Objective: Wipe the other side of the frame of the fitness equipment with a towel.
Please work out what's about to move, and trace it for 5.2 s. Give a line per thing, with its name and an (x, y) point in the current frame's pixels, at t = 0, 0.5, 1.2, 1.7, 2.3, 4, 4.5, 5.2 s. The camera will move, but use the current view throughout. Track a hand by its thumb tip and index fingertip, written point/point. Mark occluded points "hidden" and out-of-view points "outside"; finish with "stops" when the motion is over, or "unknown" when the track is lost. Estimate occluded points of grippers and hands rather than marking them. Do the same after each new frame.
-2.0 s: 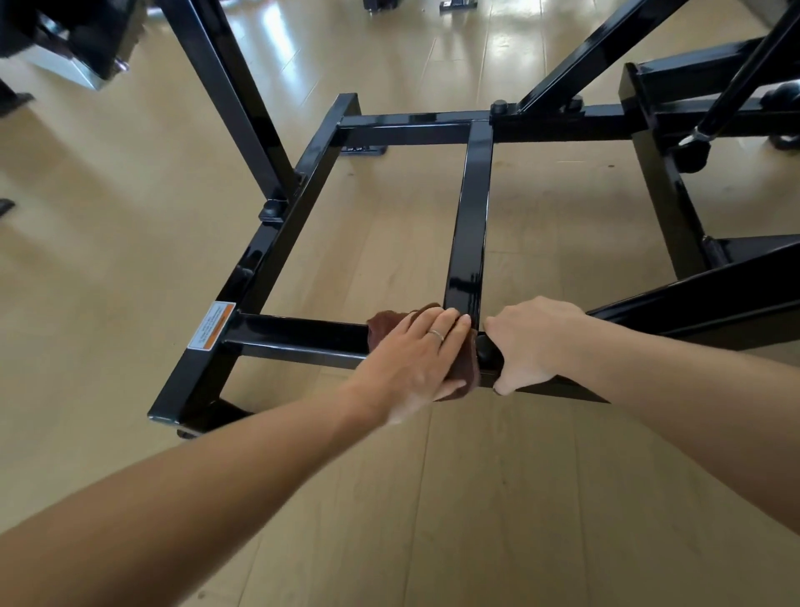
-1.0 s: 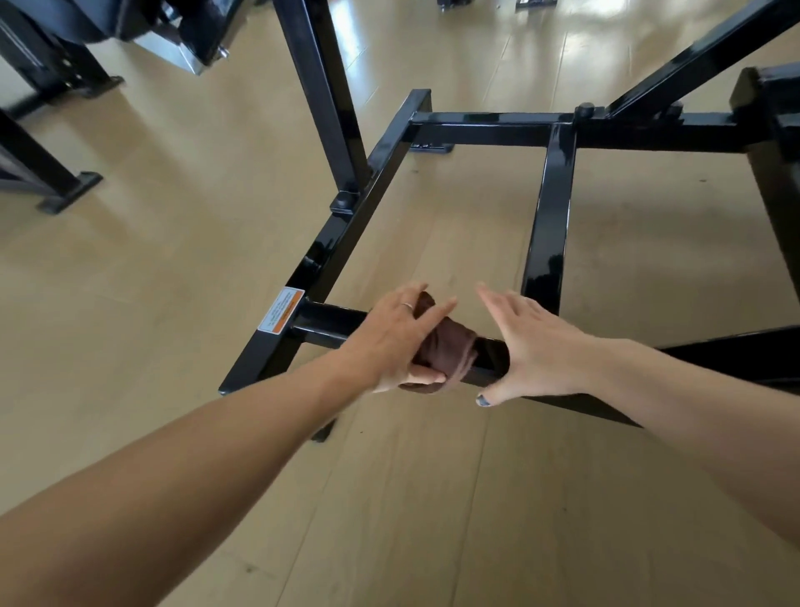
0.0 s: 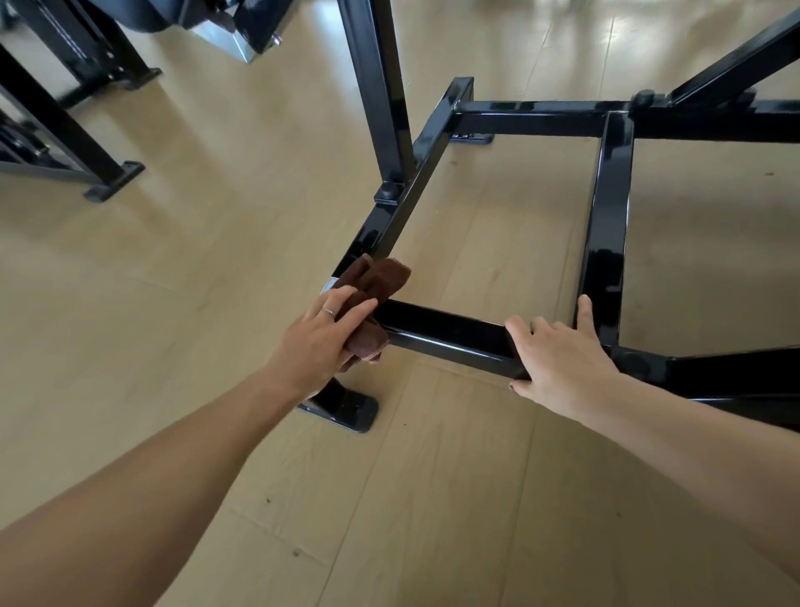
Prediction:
brown towel: (365, 304) (339, 308) (355, 291) (387, 230) (341, 298) hidden hidden hidden
left hand: (357, 349)/(370, 301) (350, 330)/(338, 288) (359, 303)/(363, 270) (393, 239)/(392, 211) (342, 303)/(342, 271) unknown
right hand: (508, 379)/(514, 327) (494, 376)/(515, 332) (504, 386)/(528, 346) (507, 384)/(527, 341) (497, 372)/(520, 337) unknown

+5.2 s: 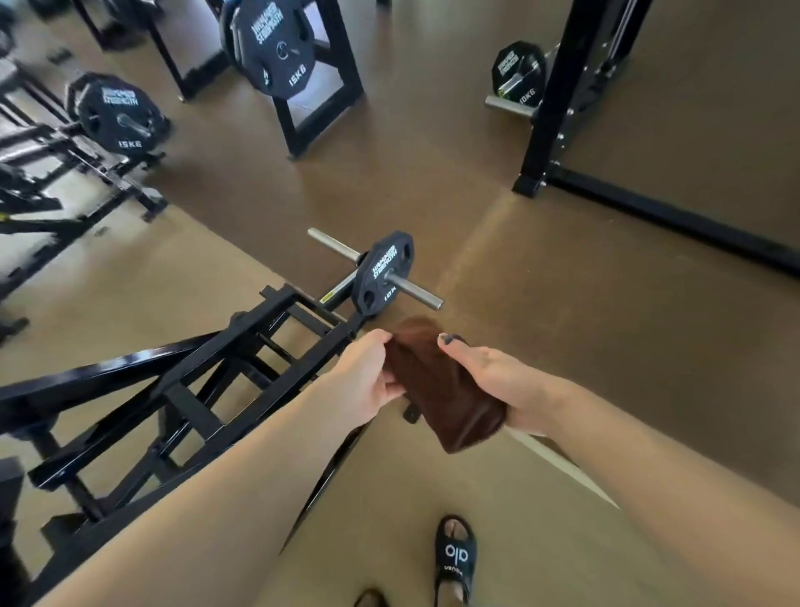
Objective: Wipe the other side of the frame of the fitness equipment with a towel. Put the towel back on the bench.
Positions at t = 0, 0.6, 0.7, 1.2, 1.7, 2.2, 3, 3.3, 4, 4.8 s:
brown towel: (441, 386) (488, 210) (500, 178) (534, 36) outside outside outside outside outside outside
left hand: (390, 340)/(406, 343) (480, 187)/(468, 172) (484, 167)/(473, 130) (513, 31)/(518, 18) outside outside outside outside outside outside
right hand: (435, 340)/(431, 371) (509, 190)/(532, 190) (518, 162)/(538, 155) (551, 43)/(545, 24) outside outside outside outside outside outside

